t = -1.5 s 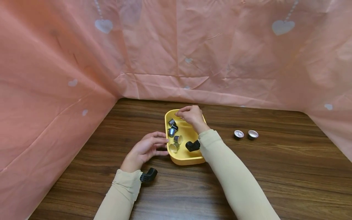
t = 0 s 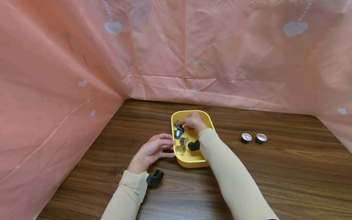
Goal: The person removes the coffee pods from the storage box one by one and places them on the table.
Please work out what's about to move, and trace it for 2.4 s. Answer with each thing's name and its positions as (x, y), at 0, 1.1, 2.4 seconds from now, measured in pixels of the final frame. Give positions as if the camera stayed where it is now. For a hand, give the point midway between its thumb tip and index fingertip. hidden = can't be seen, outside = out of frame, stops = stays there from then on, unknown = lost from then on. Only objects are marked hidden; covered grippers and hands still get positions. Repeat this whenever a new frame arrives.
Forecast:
dark gray coffee pod: (178, 123) (180, 119) (196, 110)
right hand: (182, 124) (184, 119) (199, 109)

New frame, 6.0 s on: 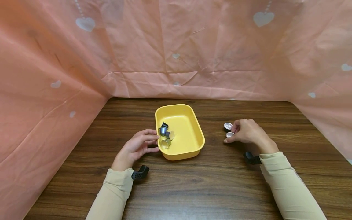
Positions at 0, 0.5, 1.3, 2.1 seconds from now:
right hand: (232, 139) (233, 125) (231, 107) (200, 101)

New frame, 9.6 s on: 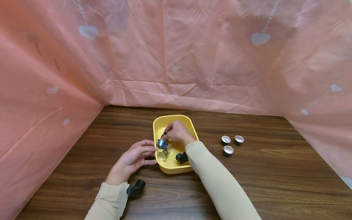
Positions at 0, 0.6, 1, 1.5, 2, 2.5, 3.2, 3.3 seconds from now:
black coffee pod: (164, 134) (164, 135) (164, 131) (164, 124) (164, 122) (167, 119) (172, 119) (172, 118)
right hand: (166, 136) (166, 136) (166, 132) (167, 124) (167, 122) (170, 120) (175, 119) (175, 118)

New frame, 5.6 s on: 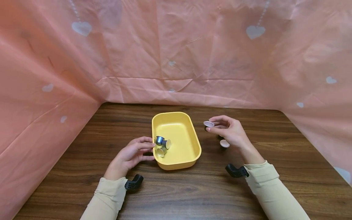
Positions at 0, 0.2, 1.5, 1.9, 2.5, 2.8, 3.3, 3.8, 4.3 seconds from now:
black coffee pod: (208, 125) (215, 126) (241, 136) (239, 143) stops
right hand: (212, 125) (218, 126) (242, 137) (240, 143) (241, 145) (241, 145) (240, 145) (244, 142) (250, 136)

